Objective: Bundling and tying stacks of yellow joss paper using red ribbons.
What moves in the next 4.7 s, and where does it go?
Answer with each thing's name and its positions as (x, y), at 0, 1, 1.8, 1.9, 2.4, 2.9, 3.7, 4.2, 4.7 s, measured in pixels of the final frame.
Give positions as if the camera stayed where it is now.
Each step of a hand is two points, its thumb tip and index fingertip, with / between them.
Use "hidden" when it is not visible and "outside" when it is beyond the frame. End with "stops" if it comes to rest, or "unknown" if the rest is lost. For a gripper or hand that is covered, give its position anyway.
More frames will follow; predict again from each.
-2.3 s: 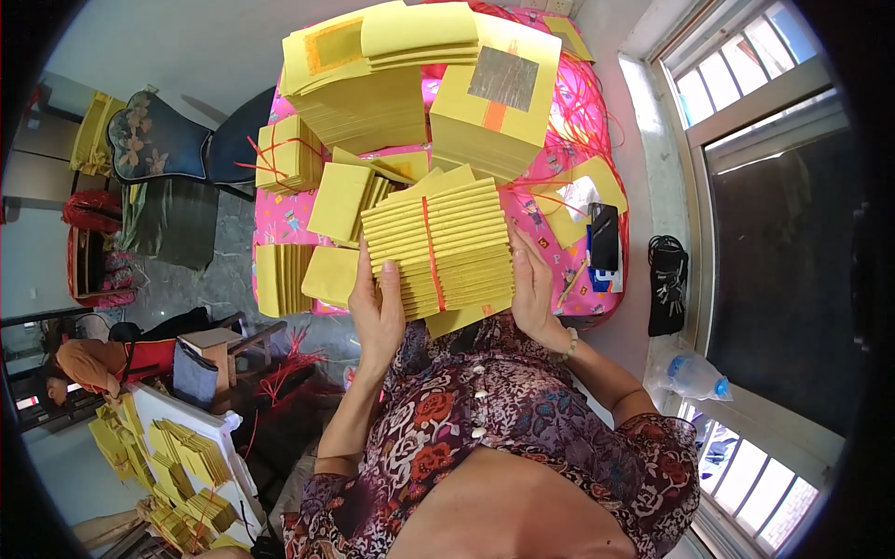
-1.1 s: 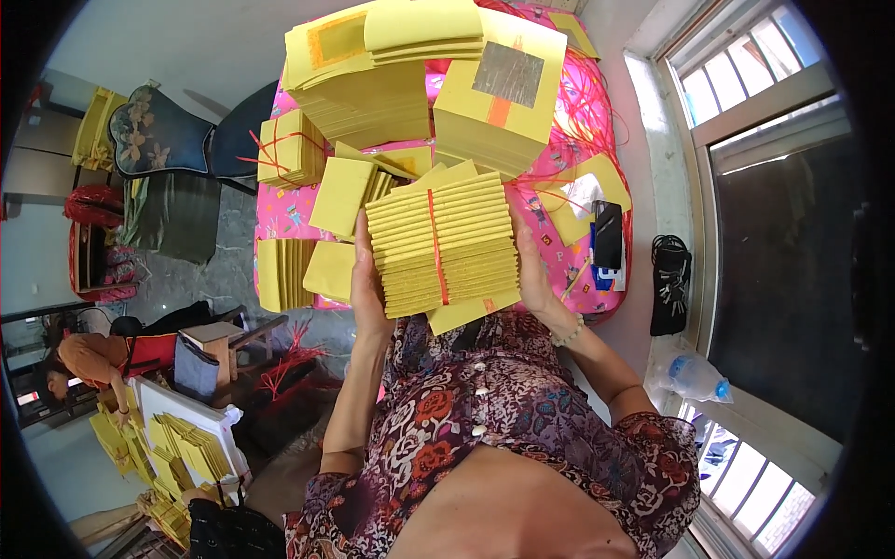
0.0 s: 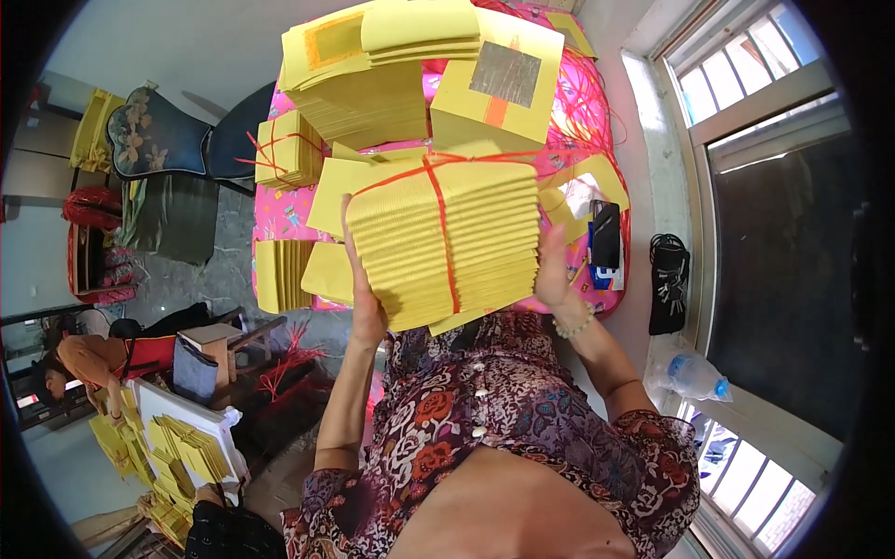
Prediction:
yellow joss paper bundle tied with red ribbon: (445, 240) (433, 225) (443, 245) (442, 248) (441, 245) (443, 245) (443, 240) (439, 243) (432, 232)
left hand: (344, 278)/(356, 236) (406, 258)/(350, 214) (377, 218)/(373, 203) (379, 221)/(378, 206) (382, 215)/(367, 198) (379, 200)/(376, 183) (376, 204)/(371, 191) (421, 327)/(363, 221) (429, 302)/(356, 209)
right hand: (555, 221)/(506, 189) (519, 254)/(501, 193) (509, 207)/(483, 193) (508, 204)/(480, 192) (481, 186)/(474, 167) (478, 185)/(468, 164) (490, 185)/(473, 172) (501, 307)/(499, 201) (500, 285)/(499, 198)

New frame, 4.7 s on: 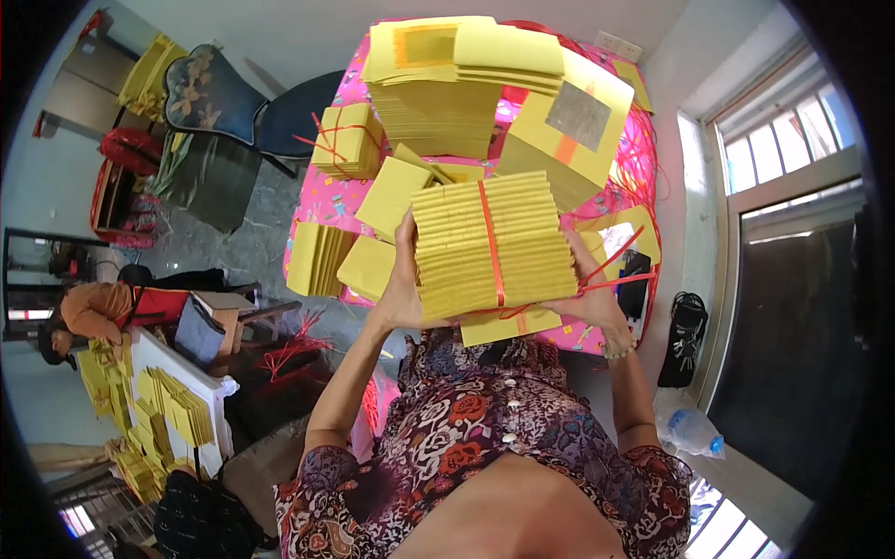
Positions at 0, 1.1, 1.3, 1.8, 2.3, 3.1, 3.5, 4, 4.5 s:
yellow joss paper bundle tied with red ribbon: (492, 245) (288, 184) (289, 180) (295, 187) (295, 180) (325, 185) stops
yellow joss paper sheet with gold foil: (509, 324) (509, 324) (509, 324) (509, 324) (509, 324) (500, 269) stops
left hand: (468, 312)/(417, 208) (279, 185)/(298, 175) (280, 181)/(299, 172) (296, 179)/(328, 191) (295, 173)/(324, 184) (330, 182)/(336, 181) (495, 342)/(493, 316) (502, 330)/(493, 325) (501, 325)/(490, 326)
right hand: (536, 308)/(550, 227) (566, 257)/(562, 239) (563, 259)/(560, 240) (566, 267)/(563, 250) (560, 274)/(556, 258) (558, 283)/(556, 267) (545, 335)/(547, 312) (541, 328)/(546, 318) (539, 324)/(542, 316)

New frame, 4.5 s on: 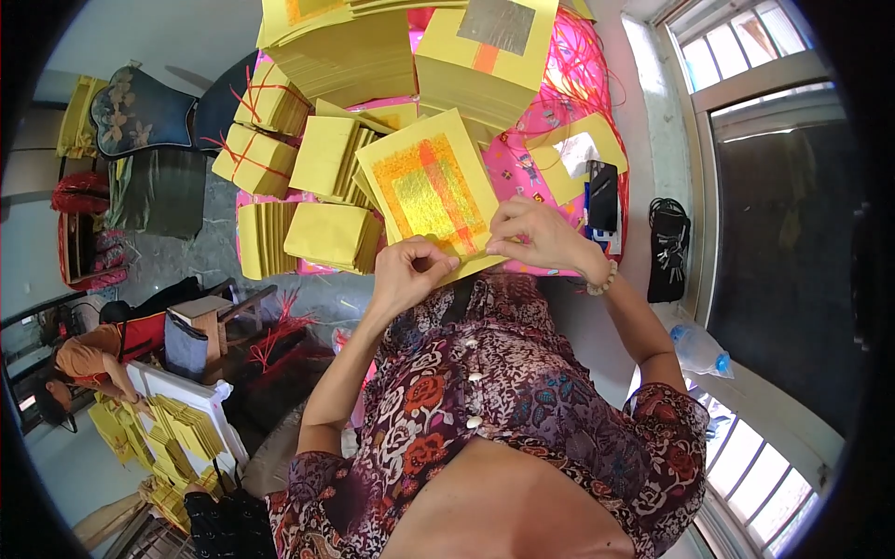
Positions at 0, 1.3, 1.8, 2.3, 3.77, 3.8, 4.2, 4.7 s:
yellow joss paper sheet with gold foil: (429, 194) (422, 171) (419, 161) stops
left hand: (453, 262)/(442, 265) (397, 209)/(392, 192) (384, 177)/(348, 154) (457, 229)/(448, 176) (466, 242)/(448, 177) (466, 242)/(447, 177) (463, 238)/(444, 174) (399, 201)/(374, 174)
right hand: (494, 253)/(497, 244) (463, 168)/(465, 161) (458, 155)/(467, 153) (461, 158)/(483, 159) (456, 194)/(467, 187) (456, 194)/(467, 187) (455, 191)/(467, 183) (458, 194)/(455, 175)

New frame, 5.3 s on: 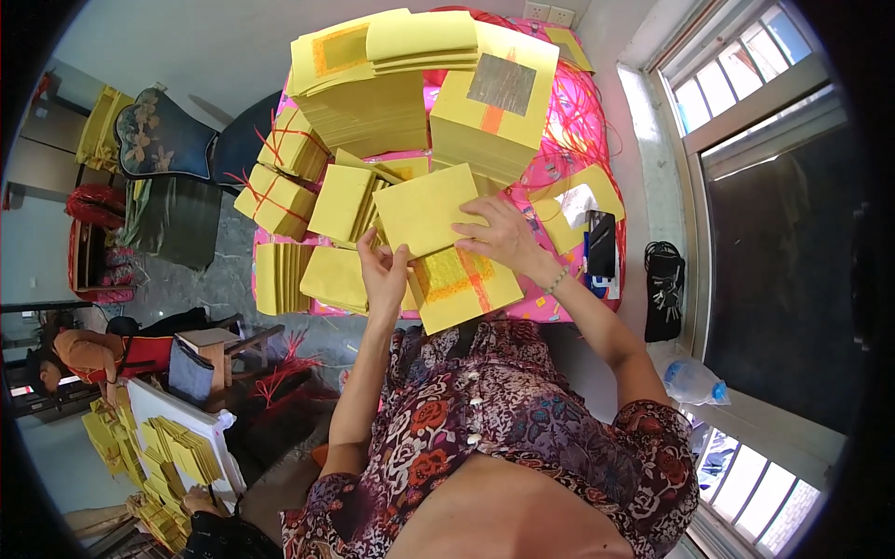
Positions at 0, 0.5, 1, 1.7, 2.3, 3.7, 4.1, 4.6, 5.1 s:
yellow joss paper sheet with gold foil: (431, 211) (452, 204) (548, 226) (530, 220) stops
yellow joss paper sheet with gold foil: (464, 281) (464, 281) (449, 244) (446, 245) (442, 244) (431, 214) stops
left hand: (404, 245)/(381, 230) (417, 250)/(399, 226) (456, 314)/(446, 283) (464, 313)/(458, 300) (462, 304)/(455, 300) (461, 272)/(444, 223) (466, 275)/(445, 225) (469, 276)/(445, 225) (463, 285)/(445, 239)
right hand: (462, 246)/(462, 227) (503, 216)/(496, 200) (571, 238)/(571, 237) (504, 299)/(502, 278) (494, 295)/(498, 290) (458, 195)/(471, 192) (457, 196)/(476, 194) stops

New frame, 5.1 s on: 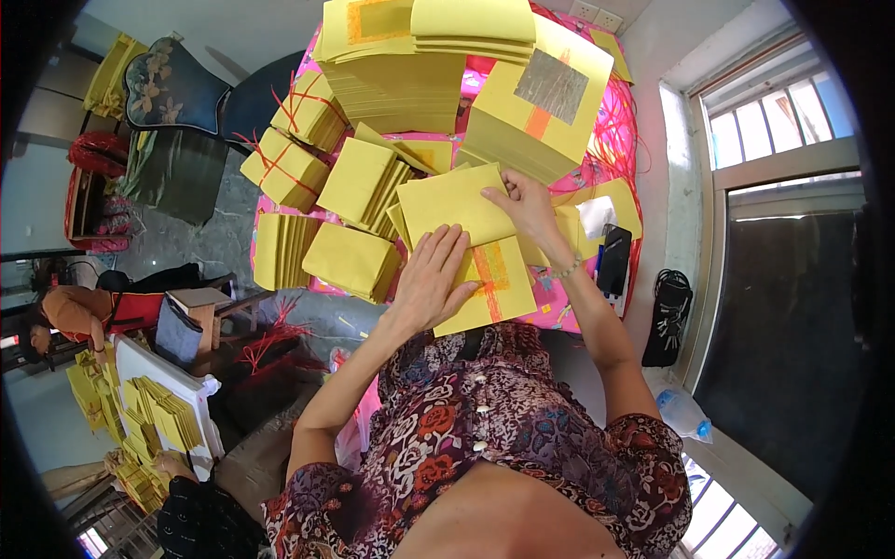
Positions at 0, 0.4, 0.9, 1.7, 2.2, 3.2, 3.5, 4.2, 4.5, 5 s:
yellow joss paper sheet with gold foil: (454, 207) (454, 207) (456, 207) (462, 205) (466, 208) (569, 232) (547, 236) (557, 237) stops
yellow joss paper sheet with gold foil: (485, 282) (485, 282) (485, 282) (485, 282) (485, 282) (485, 282) (485, 282) (468, 240) stops
left hand: (475, 284)/(463, 234) (475, 286)/(461, 235) (475, 289)/(460, 235) (475, 298)/(461, 234) (451, 251)/(463, 222) (460, 279)/(478, 259) (469, 304)/(480, 282) (476, 322)/(474, 298) (477, 309)/(470, 299) (479, 303)/(469, 297)
right hand: (484, 192)/(503, 196) (484, 192)/(502, 196) (490, 216)/(509, 214) (481, 240)/(497, 231) (483, 244)/(482, 227) (579, 244)/(581, 233) (557, 246)/(560, 235) (561, 237)/(566, 228) (512, 303)/(514, 288) (505, 303)/(509, 294)

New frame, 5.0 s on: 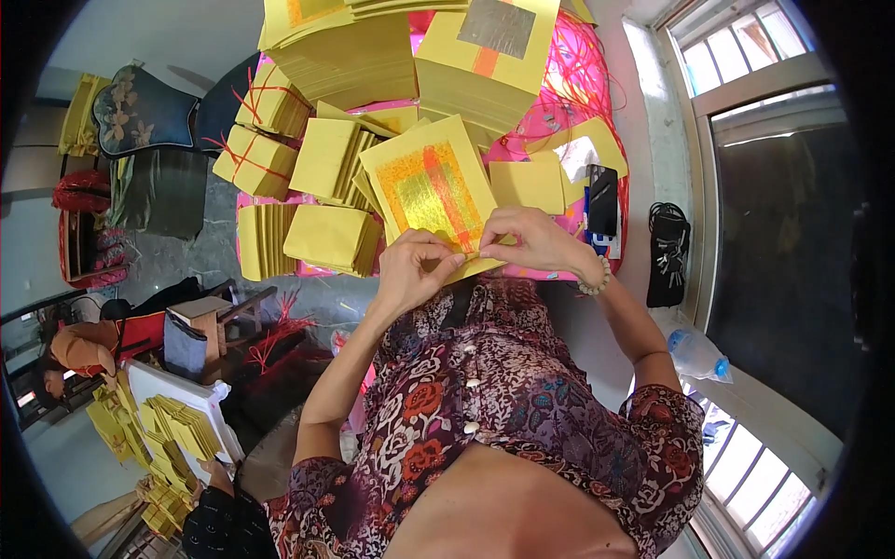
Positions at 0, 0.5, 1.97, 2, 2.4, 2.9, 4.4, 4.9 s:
yellow joss paper sheet with gold foil: (431, 194) (429, 183) (424, 171) (425, 171) (424, 170) (421, 166) (419, 162) (422, 154)
right hand: (488, 256)/(491, 247) (486, 239)/(490, 227) (451, 143)/(465, 117) (451, 142)/(465, 117) (452, 143)/(466, 118) (458, 191)/(462, 182) (461, 202)/(462, 185) (460, 176)/(474, 149)

